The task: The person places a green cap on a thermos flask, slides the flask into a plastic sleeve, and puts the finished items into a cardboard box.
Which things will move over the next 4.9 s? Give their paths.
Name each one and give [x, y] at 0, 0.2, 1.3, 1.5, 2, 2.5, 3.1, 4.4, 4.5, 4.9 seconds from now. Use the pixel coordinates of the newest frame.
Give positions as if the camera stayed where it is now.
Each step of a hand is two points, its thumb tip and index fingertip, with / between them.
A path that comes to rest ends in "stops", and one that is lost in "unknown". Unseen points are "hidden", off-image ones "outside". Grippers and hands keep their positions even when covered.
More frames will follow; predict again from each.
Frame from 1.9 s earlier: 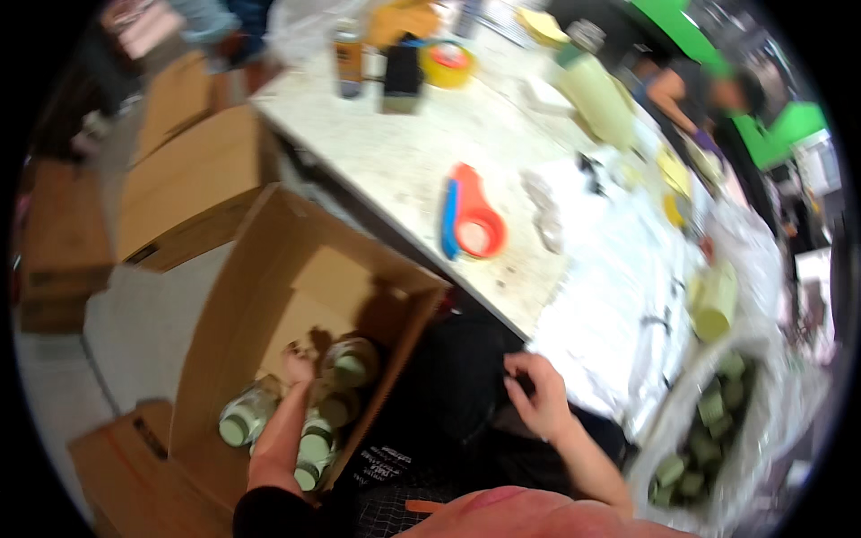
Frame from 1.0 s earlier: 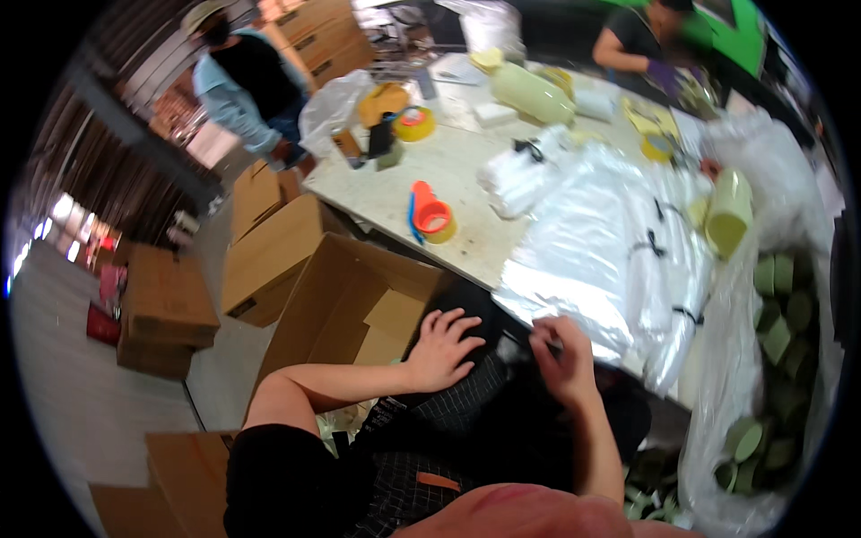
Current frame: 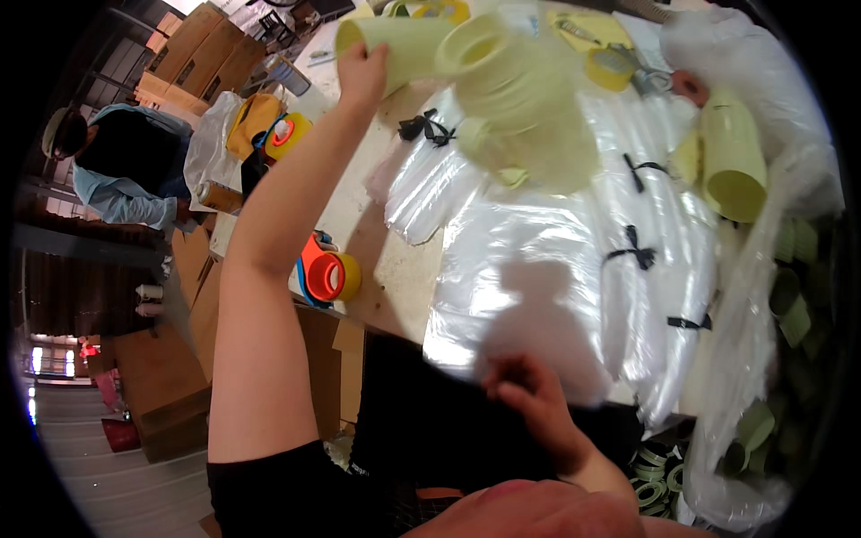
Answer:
pale green thermos flask: [397, 48] [265, 140] [496, 407] [497, 402] [411, 446] [508, 500] [514, 489] [489, 503] [488, 502] [498, 492]
green cup-shaped cap: hidden hidden [752, 439] [682, 483] [482, 473] hidden hidden hidden hidden hidden
green base ring: hidden hidden hidden hidden hidden [621, 442] hidden [557, 504] [551, 508] [560, 467]
left hand: [384, 46]/[378, 48] [214, 196]/[220, 181] [397, 413]/[420, 399] [397, 409]/[423, 395] [311, 458]/[335, 436] outside/[493, 500] outside/[472, 470] [446, 507]/[465, 482] [444, 505]/[461, 480] [454, 524]/[461, 490]
right hand: [498, 392]/[492, 361] [511, 340]/[507, 299] [757, 401]/[780, 410] [683, 478]/[736, 432] [504, 502]/[515, 468] [621, 434]/[630, 428] [605, 421]/[620, 416] outside/[533, 528] outside/[527, 529] [538, 516]/[554, 485]

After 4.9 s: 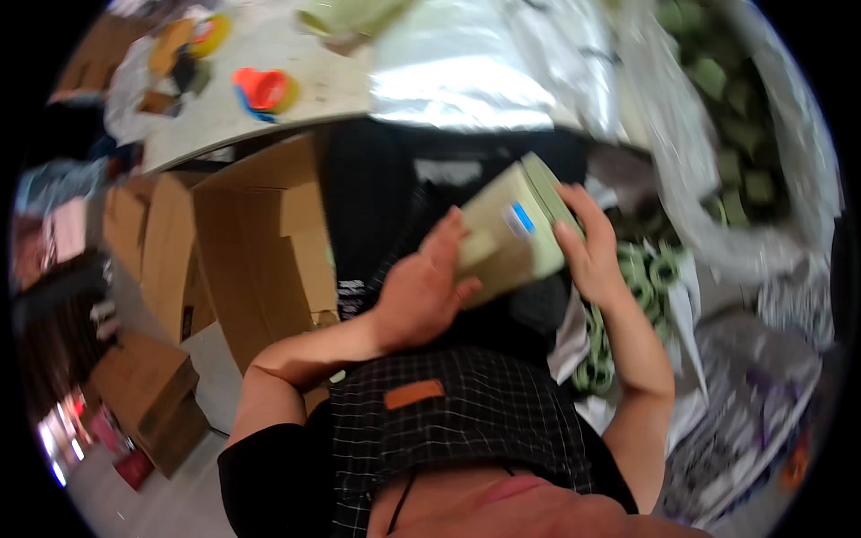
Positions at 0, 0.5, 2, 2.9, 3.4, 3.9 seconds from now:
pale green thermos flask: [500, 245] [480, 268] [495, 248] [521, 225] [296, 229] [359, 246]
green cup-shaped cap: hidden hidden [411, 284] [336, 303] [304, 311] [342, 228]
green base ring: [552, 196] [550, 237] [563, 220] [552, 180] hidden hidden
clear plastic sleeve: hidden hidden [533, 107] [539, 127] [277, 220] [355, 244]
left hand: [470, 290]/[464, 228] [434, 249]/[435, 207] [508, 93]/[514, 102] [500, 238]/[479, 180] [251, 274]/[258, 257] [326, 234]/[323, 247]
right hand: [556, 229]/[556, 192] [541, 289]/[539, 233] [544, 140]/[554, 133] [557, 233]/[570, 216] [399, 303]/[368, 269] [509, 37]/[511, 21]

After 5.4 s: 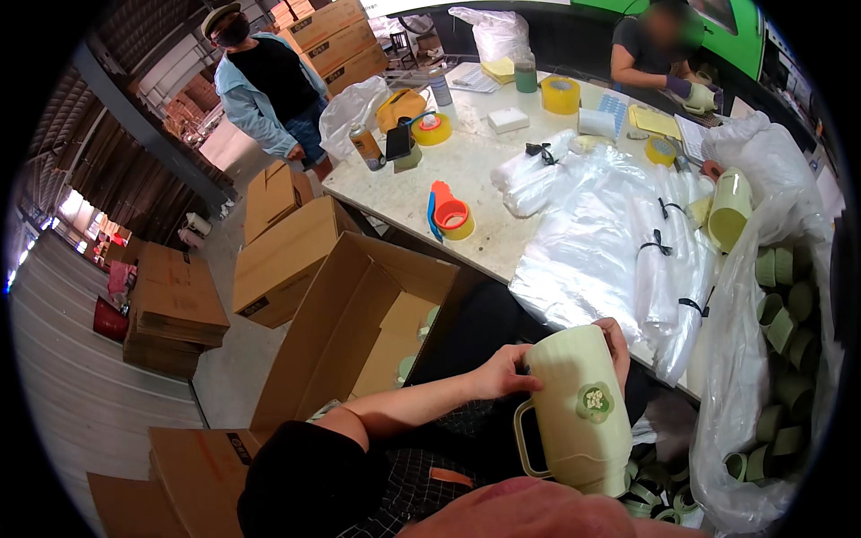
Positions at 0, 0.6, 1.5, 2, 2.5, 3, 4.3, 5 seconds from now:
pale green thermos flask: [579, 406] [577, 400] [550, 402] [563, 373] [563, 344] [529, 325] [519, 363] [565, 415]
green cup-shaped cap: hidden hidden hidden [770, 361] [671, 377] [622, 365] [449, 417] [490, 417]
left hand: [541, 386]/[551, 366] [537, 380]/[546, 359] [518, 347]/[528, 345] [514, 330]/[528, 331] [496, 317]/[516, 316] [471, 328]/[472, 310] [514, 329]/[520, 319] [550, 390]/[560, 369]
right hand: [616, 325]/[596, 333] [599, 323]/[593, 325] [757, 345]/[777, 361] [772, 357]/[772, 375] [676, 404]/[710, 370] [646, 365]/[643, 340] [584, 466]/[599, 462] [596, 480]/[605, 481]

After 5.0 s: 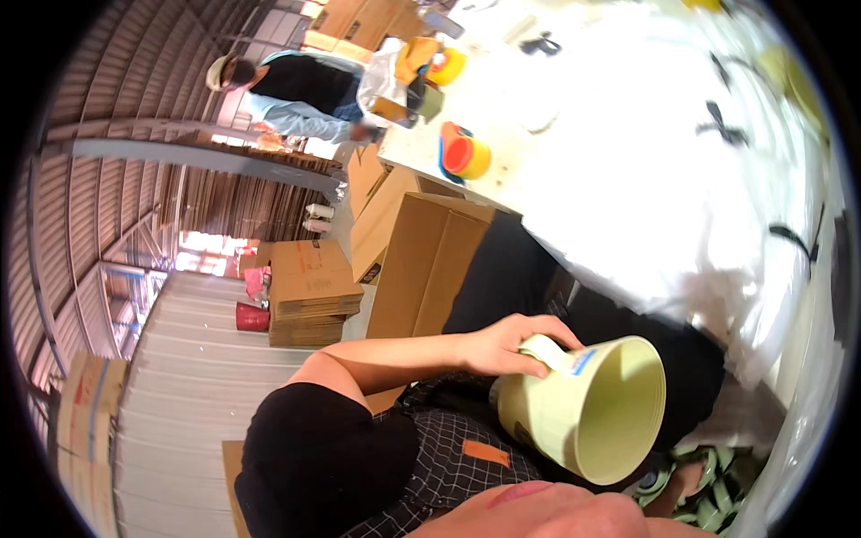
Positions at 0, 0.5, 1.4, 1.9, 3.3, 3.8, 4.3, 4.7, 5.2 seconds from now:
pale green thermos flask: [581, 408] [591, 407] [586, 430] [594, 415] [586, 397] stops
green cup-shaped cap: [498, 395] [478, 390] hidden hidden [485, 400] stops
green base ring: hidden [697, 468] [591, 465] [621, 420] [656, 396] stops
clear plastic sleeve: [611, 198] [611, 198] [611, 198] [611, 198] [589, 206] [590, 214] [595, 214] stops
left hand: [547, 378]/[577, 345] [516, 397]/[541, 367] [490, 400]/[515, 372] [474, 402]/[495, 394] [638, 293]/[642, 313] [641, 303]/[645, 318] [637, 297]/[644, 312] [640, 295]/[648, 308] [635, 294]/[642, 312]
right hand: [694, 453]/[705, 455] [700, 474]/[710, 468] [493, 493]/[527, 463] [578, 423]/[605, 400] [682, 334]/[683, 325] [644, 332]/[652, 321] [648, 331]/[651, 316] [661, 334]/[660, 318] [666, 330]/[665, 314]

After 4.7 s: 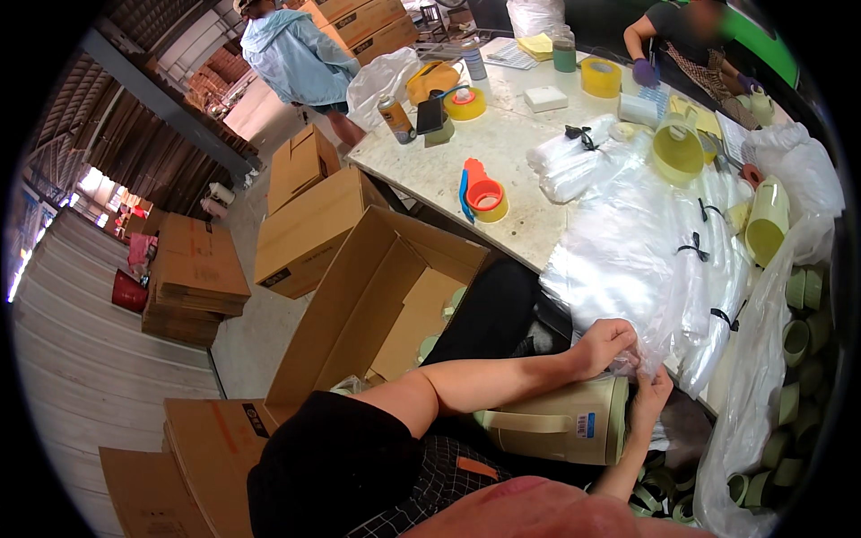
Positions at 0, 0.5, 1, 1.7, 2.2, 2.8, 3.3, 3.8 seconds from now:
left hand: [634, 336]/[636, 346] [633, 335]/[633, 348] [627, 323]/[628, 334] [629, 323]/[630, 333] [629, 323]/[629, 333] stops
right hand: [641, 364]/[639, 354] [644, 362]/[642, 352] [647, 346]/[646, 331] [663, 349]/[665, 340] [668, 345]/[665, 337] [664, 340]/[664, 330] stops

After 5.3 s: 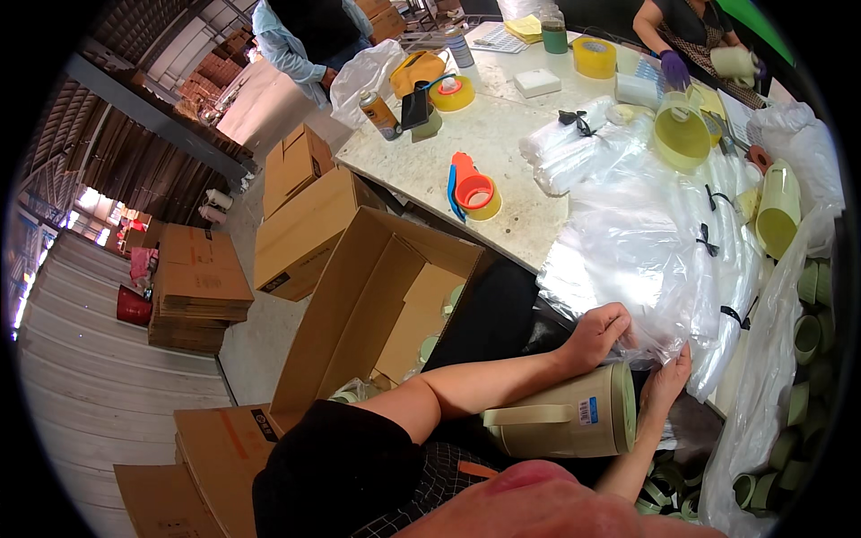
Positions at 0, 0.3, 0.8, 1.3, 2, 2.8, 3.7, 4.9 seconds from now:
pale green thermos flask: [560, 413] [560, 413] [560, 413] [562, 410] [521, 370] [512, 367] [382, 334] hidden
green cup-shaped cap: hidden hidden [478, 415] [481, 431] [485, 448] [480, 451] [379, 346] hidden
green base ring: [624, 406] [624, 406] [624, 406] [611, 374] [534, 306] [514, 303] hidden hidden
clear plastic sleeve: [635, 272] [647, 277] [659, 306] [615, 384] [519, 256] [513, 315] [359, 333] hidden
left hand: [626, 320]/[627, 332] [632, 319]/[632, 333] [631, 350]/[624, 350] [561, 420]/[576, 375] [508, 320]/[493, 285] [469, 368]/[458, 320] [375, 371]/[380, 369] [511, 323]/[497, 283]
right hand: [671, 341]/[670, 328] [672, 347]/[675, 329] [710, 377]/[708, 366] [610, 434]/[605, 428] [575, 332]/[565, 341] [540, 386]/[537, 386] [407, 432]/[407, 379] [703, 295]/[712, 279]

